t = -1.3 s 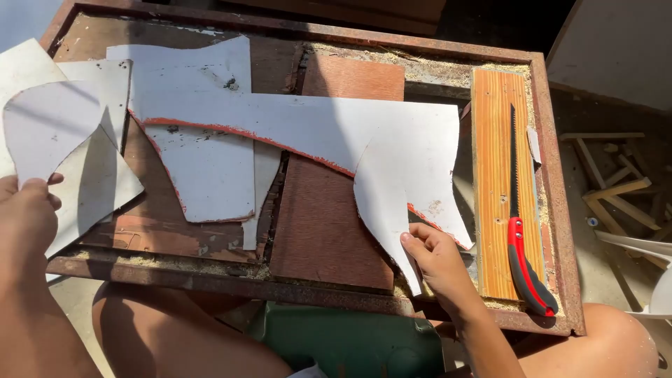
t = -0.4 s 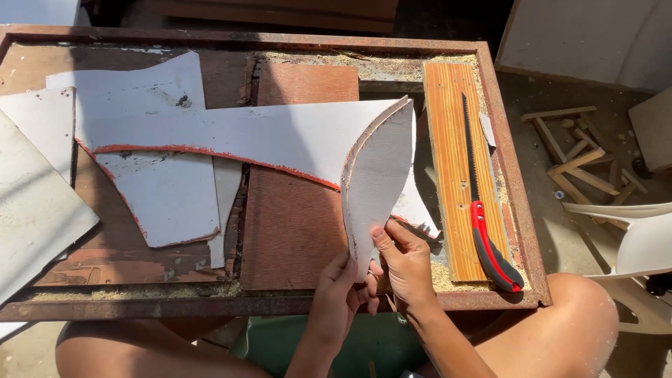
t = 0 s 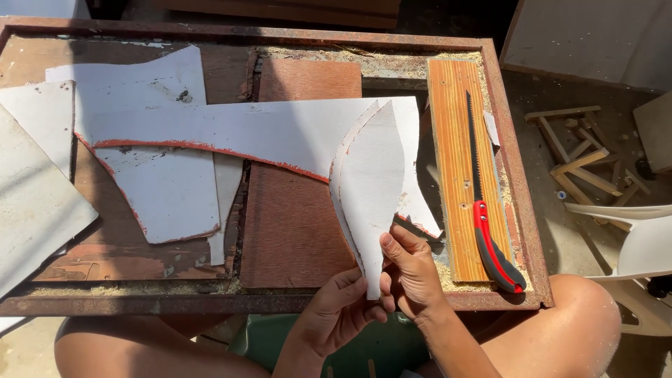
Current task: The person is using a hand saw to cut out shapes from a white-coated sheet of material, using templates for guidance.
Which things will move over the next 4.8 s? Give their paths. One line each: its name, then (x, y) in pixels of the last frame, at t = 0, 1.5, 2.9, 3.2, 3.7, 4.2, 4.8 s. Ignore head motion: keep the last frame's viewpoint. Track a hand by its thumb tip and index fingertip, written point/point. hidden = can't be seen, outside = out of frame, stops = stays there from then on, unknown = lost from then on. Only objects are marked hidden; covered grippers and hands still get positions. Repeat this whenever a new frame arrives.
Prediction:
white leaf-shaped cutout: (372, 187) (468, 270) (469, 295) (465, 291) (428, 287) stops
left hand: (367, 278)/(389, 281) (427, 371)/(470, 366) (434, 311)/(483, 332) (423, 312)/(472, 338) (381, 297)/(447, 311) (367, 290)/(444, 320) (372, 298)/(437, 314)
right hand: (382, 236)/(385, 241) (520, 199)/(499, 189) (511, 220)/(509, 228) (526, 221)/(491, 233) (505, 214)/(427, 239) (474, 234)/(396, 254) (460, 233)/(459, 204)

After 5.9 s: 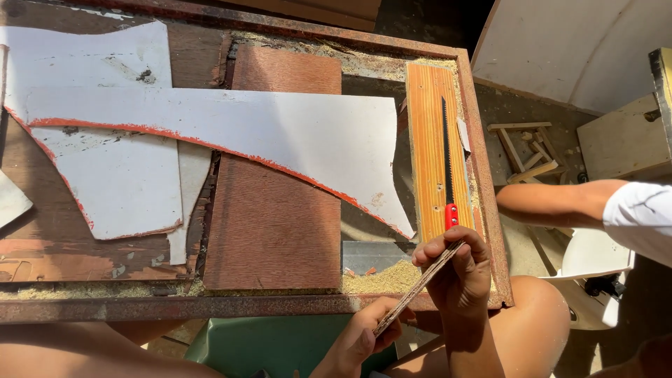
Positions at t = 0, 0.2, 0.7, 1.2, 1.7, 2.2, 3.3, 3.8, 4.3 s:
white leaf-shaped cutout: (422, 285) (419, 278) (440, 264) (459, 242) (460, 243) (456, 250) (461, 242) (458, 247) (460, 250)
white leaf-shaped cutout: (418, 281) (415, 275) (434, 254) hidden hidden hidden (454, 233) (447, 226) hidden
left hand: (374, 318)/(410, 322) (372, 317)/(408, 321) (390, 320)/(401, 321) (391, 316)/(384, 289) (389, 329)/(391, 293) (402, 349)/(404, 311) (363, 309)/(367, 286) (382, 322)/(379, 292) (391, 332)/(388, 305)
right hand: (464, 251)/(448, 238) (461, 238)/(434, 227) (510, 209)/(497, 207) (533, 209)/(520, 207) (523, 205)/(508, 205) (507, 200)/(491, 203) (540, 203)/(542, 194) (536, 205)/(536, 198) (531, 209)/(530, 202)

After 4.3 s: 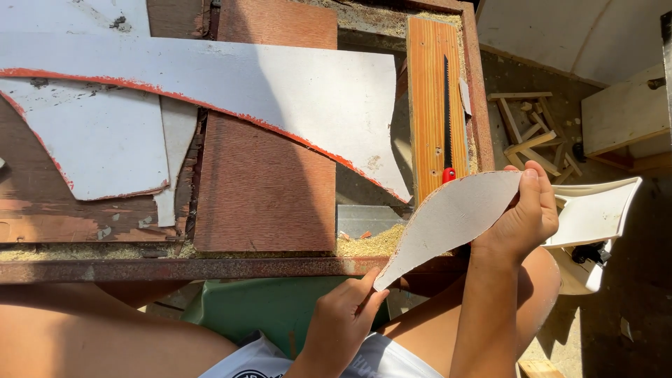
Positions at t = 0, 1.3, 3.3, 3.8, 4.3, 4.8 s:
white leaf-shaped cutout: (455, 215) (430, 210) (405, 217) (402, 218) (404, 221) (410, 217)
left hand: (382, 296)/(380, 270) (379, 315)/(400, 322) (379, 319)/(398, 324) unknown
right hand: (530, 173)/(529, 166) (487, 206)/(398, 162) (455, 183)/(364, 190) (452, 184)/(359, 191) (450, 181)/(367, 189) (457, 183)/(383, 181)

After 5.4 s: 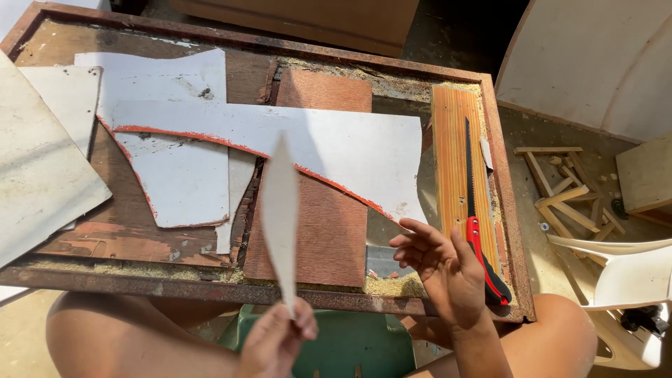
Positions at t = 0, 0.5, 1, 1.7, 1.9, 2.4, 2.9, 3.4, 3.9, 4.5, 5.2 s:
white leaf-shaped cutout: (280, 210) (129, 175) stops
white leaf-shaped cutout: (240, 176) (240, 176) (233, 178) (250, 201) (259, 200) (266, 204) (242, 213) (300, 206) (330, 216) (357, 208) (364, 208)
long white sheet with curved red edge: (317, 143) (317, 143) (317, 143) (317, 143) (317, 143) (316, 145) (302, 177) (307, 180) (294, 169) stops
left hand: (283, 311)/(299, 324) (158, 243)/(101, 239) (215, 238)/(202, 258) (210, 275)/(227, 273) (237, 282)/(235, 262) (266, 295)/(252, 270) (255, 300)/(254, 310) (334, 289)/(317, 300) (351, 264)/(326, 214) (357, 258)/(351, 200) (359, 260)/(359, 200)
right hand: (459, 226)/(400, 224) (439, 233)/(400, 228) (435, 238)/(400, 231) (452, 231)/(440, 219) (439, 230)/(443, 211) (410, 240)/(419, 210) (373, 283)/(369, 237) (380, 278)/(375, 237) (396, 256)/(395, 233) (383, 243)/(404, 212) (385, 239)/(405, 211)

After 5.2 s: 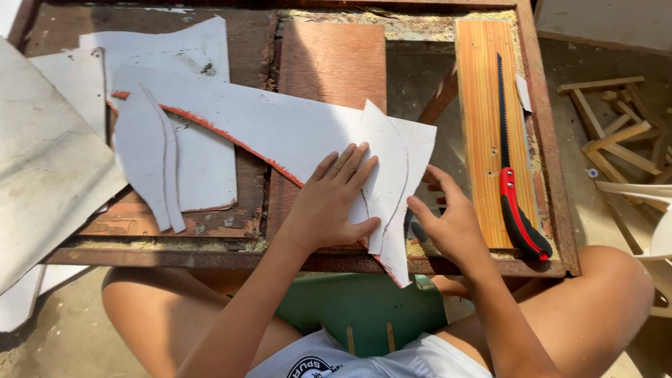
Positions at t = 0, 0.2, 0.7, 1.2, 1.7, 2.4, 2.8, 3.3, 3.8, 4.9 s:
white leaf-shaped cutout: (382, 168) (382, 167) (409, 177) (459, 157) (76, 286) (70, 211) (147, 100) (174, 109) (144, 111) (254, 145)
long white sheet with curved red edge: (310, 134) (310, 134) (334, 141) (390, 104) (43, 63) (75, 137) stops
stained white sheet offcut: (194, 145) (194, 145) (194, 145) (194, 145) (194, 145) (163, 117) (185, 96) (180, 82) (179, 93) (379, 142)
left hand: (380, 222)/(376, 160) (386, 216)/(376, 159) (418, 204)/(391, 145) (487, 200)/(421, 133) (90, 296)/(16, 251) (82, 220)/(44, 178) (166, 118)/(138, 71) (193, 130)/(159, 91) (168, 134)/(123, 84) (275, 133)/(219, 111)
right hand: (407, 199)/(428, 168) (422, 170)/(447, 140) (462, 161)/(465, 155) (544, 186)/(545, 174) (191, 91)/(195, 73) (213, 218)/(216, 137) (252, 172)/(250, 112) (210, 194)/(238, 100) (197, 191)/(239, 98) (505, 181)/(495, 168)

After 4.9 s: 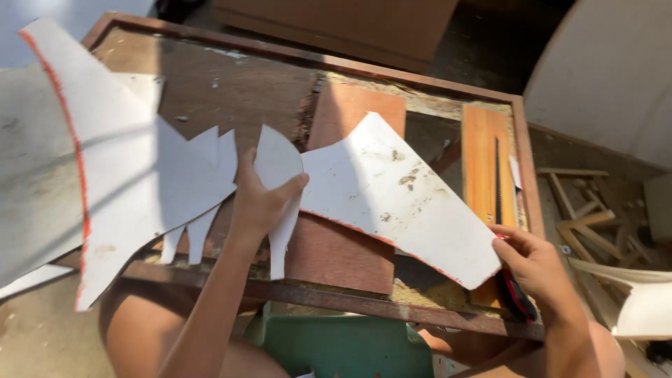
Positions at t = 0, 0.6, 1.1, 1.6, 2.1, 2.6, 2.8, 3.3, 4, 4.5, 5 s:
white leaf-shaped cutout: (279, 184) (290, 169) (163, 136) (162, 149) (305, 205) (311, 217) (313, 217) (316, 214) (319, 214) (320, 213) (281, 178)
stained white sheet offcut: (383, 194) (385, 198) (423, 141) (404, 164) (358, 199) stops
left hand: (303, 177)/(251, 150) (300, 148)/(270, 149) (119, 89)/(163, 126) (114, 101)/(166, 136) (318, 174)/(299, 179) (316, 188)/(308, 192) (318, 188)/(308, 195) (320, 188)/(311, 195) (320, 188)/(312, 194) (309, 185)/(304, 192) (307, 172)/(262, 164)
right hand: (494, 243)/(485, 230) (436, 284)/(475, 217) (568, 230)/(562, 255) (525, 272)/(505, 271) (411, 266)/(417, 218) (405, 211)/(399, 185) (392, 216)/(379, 195) (396, 209)/(385, 191) (399, 212)/(383, 193) (474, 238)/(515, 214) (481, 362)/(464, 315)

